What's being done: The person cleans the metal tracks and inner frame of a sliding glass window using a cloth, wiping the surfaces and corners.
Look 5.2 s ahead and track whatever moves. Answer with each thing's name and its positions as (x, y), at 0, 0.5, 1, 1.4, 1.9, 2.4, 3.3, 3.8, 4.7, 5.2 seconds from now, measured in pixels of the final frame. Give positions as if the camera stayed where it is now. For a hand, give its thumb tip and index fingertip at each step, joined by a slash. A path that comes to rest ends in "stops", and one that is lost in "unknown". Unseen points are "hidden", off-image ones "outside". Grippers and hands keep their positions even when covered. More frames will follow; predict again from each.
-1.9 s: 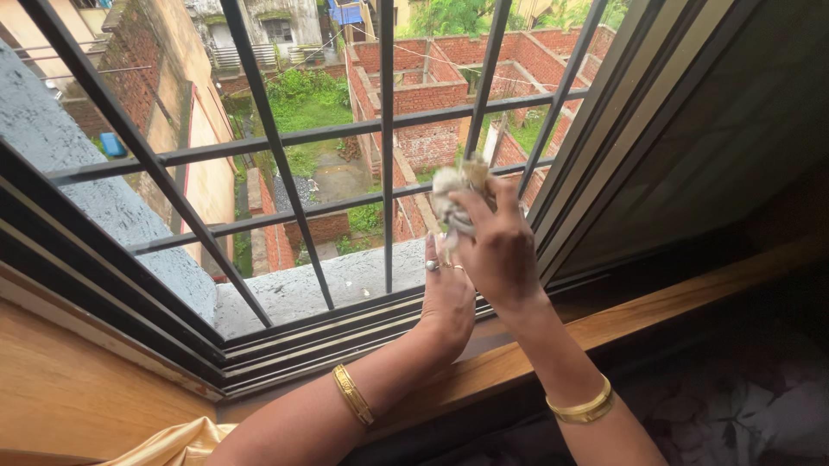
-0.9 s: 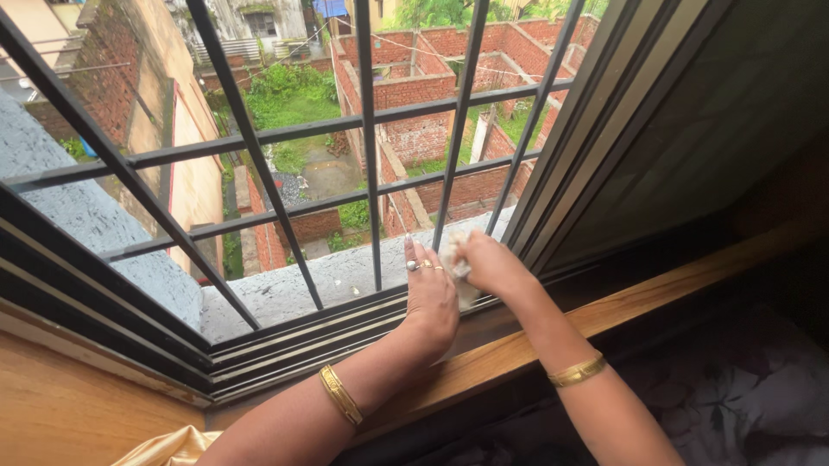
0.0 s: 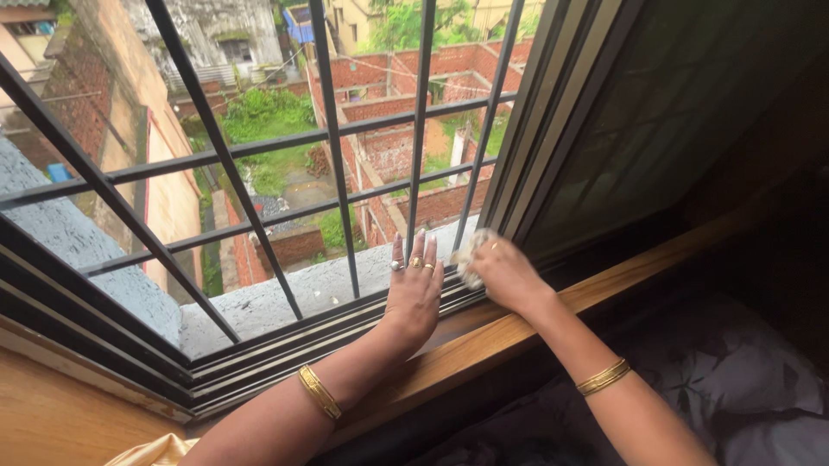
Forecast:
crumpled off-white cloth: (474, 256) (546, 105) (483, 264) (540, 133) (486, 244) (520, 136) (532, 118) (501, 181) (556, 47) (489, 242)
left hand: (428, 290)/(439, 255) (427, 283)/(443, 244) (427, 287)/(439, 247) (425, 286)/(438, 249) (425, 287)/(435, 252) (422, 289)/(435, 250) (438, 292)/(450, 239) (438, 291)/(453, 238) (451, 287)/(461, 230) (454, 286)/(462, 229)
right hand: (485, 272)/(470, 269) (544, 142)/(526, 110) (492, 265)/(464, 254) (538, 168)/(515, 145) (488, 254)/(483, 251) (515, 159)/(498, 133) (515, 149)/(505, 108) (495, 203)/(486, 176) (502, 107)/(519, 52) (472, 237)/(467, 234)

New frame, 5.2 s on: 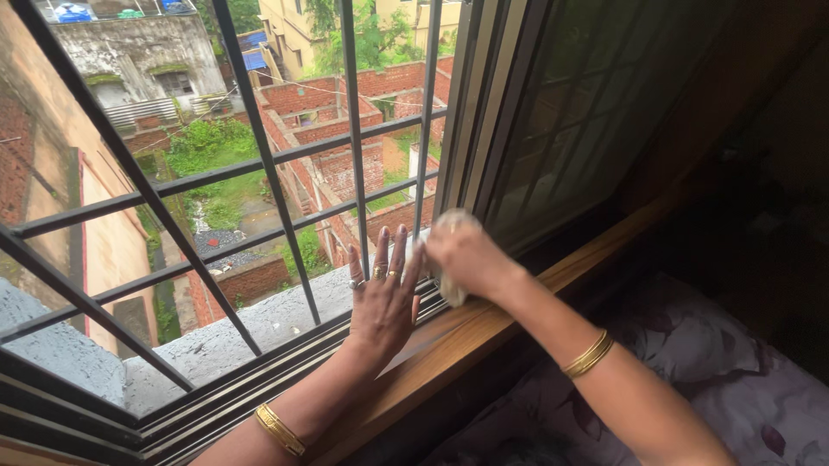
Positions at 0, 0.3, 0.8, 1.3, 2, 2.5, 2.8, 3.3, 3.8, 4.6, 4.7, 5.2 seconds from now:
crumpled off-white cloth: (448, 252) (444, 21) (469, 123) (463, 148) (453, 250) (456, 133) (435, 216) (449, 158) (446, 193) (456, 162) (448, 189) (445, 268)
right hand: (431, 250)/(426, 247) (474, 32)/(457, 25) (464, 155)/(450, 140) (457, 177)/(433, 178) (441, 257)/(437, 254) (466, 127)/(456, 118) (447, 227)/(437, 213) (433, 169)/(420, 160) (453, 218)/(441, 195) (462, 185)/(444, 169) (453, 208)/(442, 191) (439, 280)/(421, 284)

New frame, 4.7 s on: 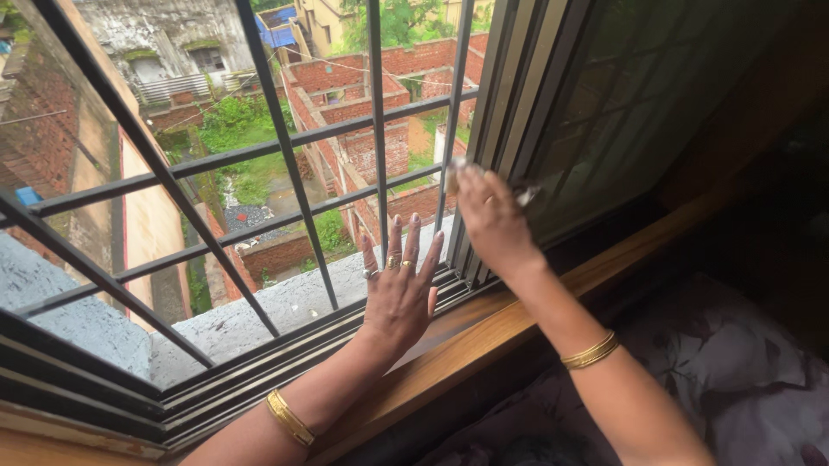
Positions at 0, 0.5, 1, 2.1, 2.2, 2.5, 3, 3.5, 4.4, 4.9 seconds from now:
crumpled off-white cloth: (466, 180) (461, 262) (486, 155) (474, 171) (471, 200) (455, 275) (479, 173) (456, 265) (456, 257) (478, 184)
right hand: (471, 200)/(460, 182) (454, 274)/(435, 278) (497, 186)/(468, 157) (477, 200)/(464, 175) (474, 221)/(459, 196) (459, 280)/(442, 278) (482, 196)/(477, 185) (464, 274)/(456, 260) (471, 260)/(460, 261) (495, 204)/(482, 195)

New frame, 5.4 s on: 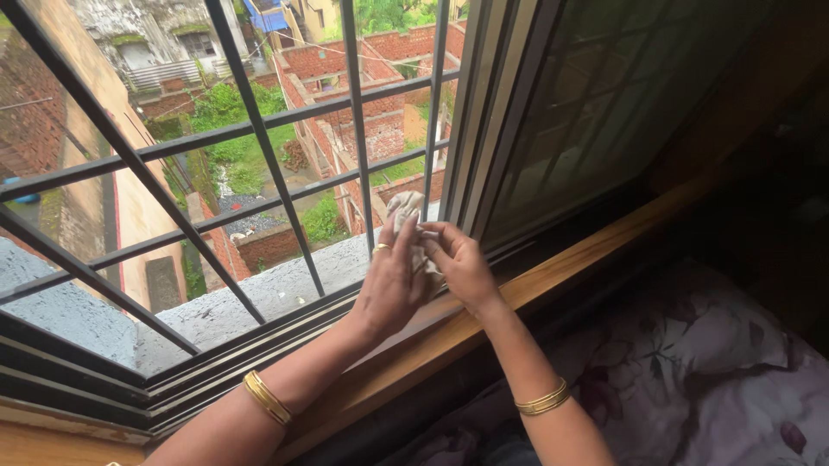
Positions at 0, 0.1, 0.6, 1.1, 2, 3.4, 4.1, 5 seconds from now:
crumpled off-white cloth: (409, 230) (414, 232) (397, 232) (497, 68) (480, 163) (484, 127) (485, 103) (460, 117)
left hand: (427, 266)/(411, 212) (420, 261)/(414, 220) (402, 246)/(385, 208) (527, 119)/(501, 65) (490, 200)/(479, 154) (504, 162)/(490, 115) (507, 142)/(491, 91) (469, 154)/(458, 105)
right hand: (422, 239)/(414, 228) (429, 237)/(425, 227) (472, 206)/(506, 179) (474, 206)/(506, 178) (473, 206)/(492, 179) (463, 212)/(501, 183) (463, 208)/(499, 180) (468, 212)/(500, 180)

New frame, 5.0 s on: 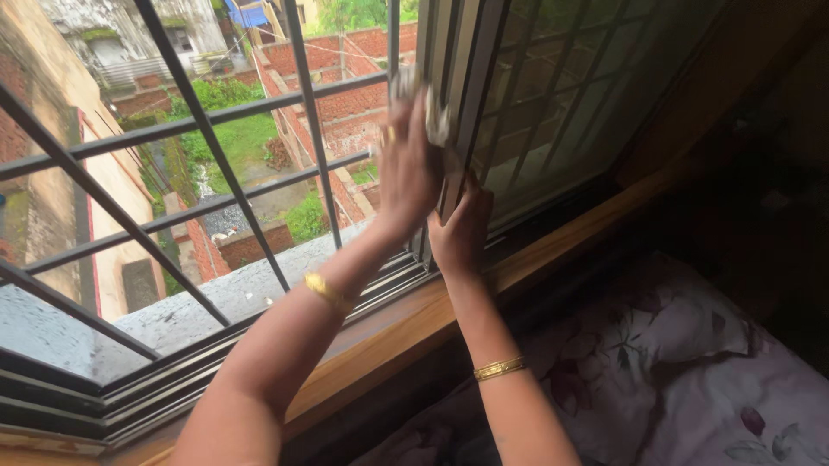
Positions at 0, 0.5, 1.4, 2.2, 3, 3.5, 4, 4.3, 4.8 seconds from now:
crumpled off-white cloth: (420, 106) (430, 39) (436, 31) (438, 15) (430, 10) (426, 8) (423, 31) (417, 89) (411, 165)
left hand: (431, 144)/(416, 94) (438, 72)/(424, 11) (437, 61)/(425, 31) (436, 25)/outside unknown

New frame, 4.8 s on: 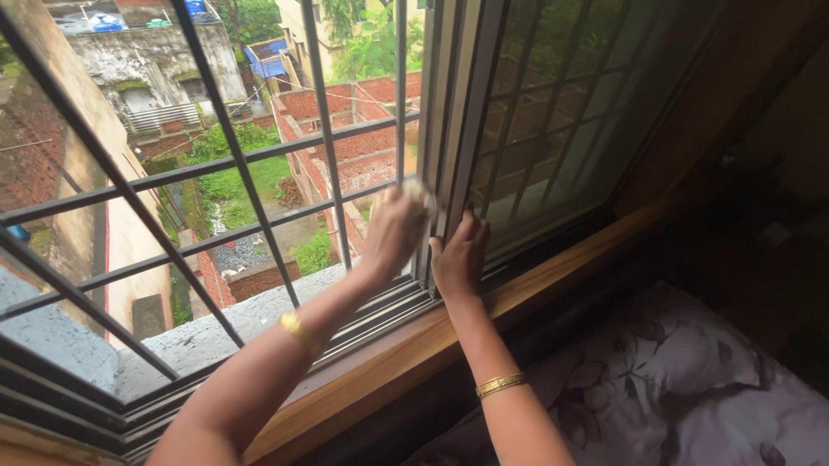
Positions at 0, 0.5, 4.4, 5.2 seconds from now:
crumpled off-white cloth: (417, 197) (405, 265) (428, 15) (424, 43)
left hand: (428, 208)/(420, 209) (396, 267)/(389, 254) (445, 331)/(442, 282) (446, 332)/(440, 287)
right hand: (432, 240)/(466, 204) (419, 254)/(425, 236) (447, 55)/(425, 30) (436, 79)/(424, 66)

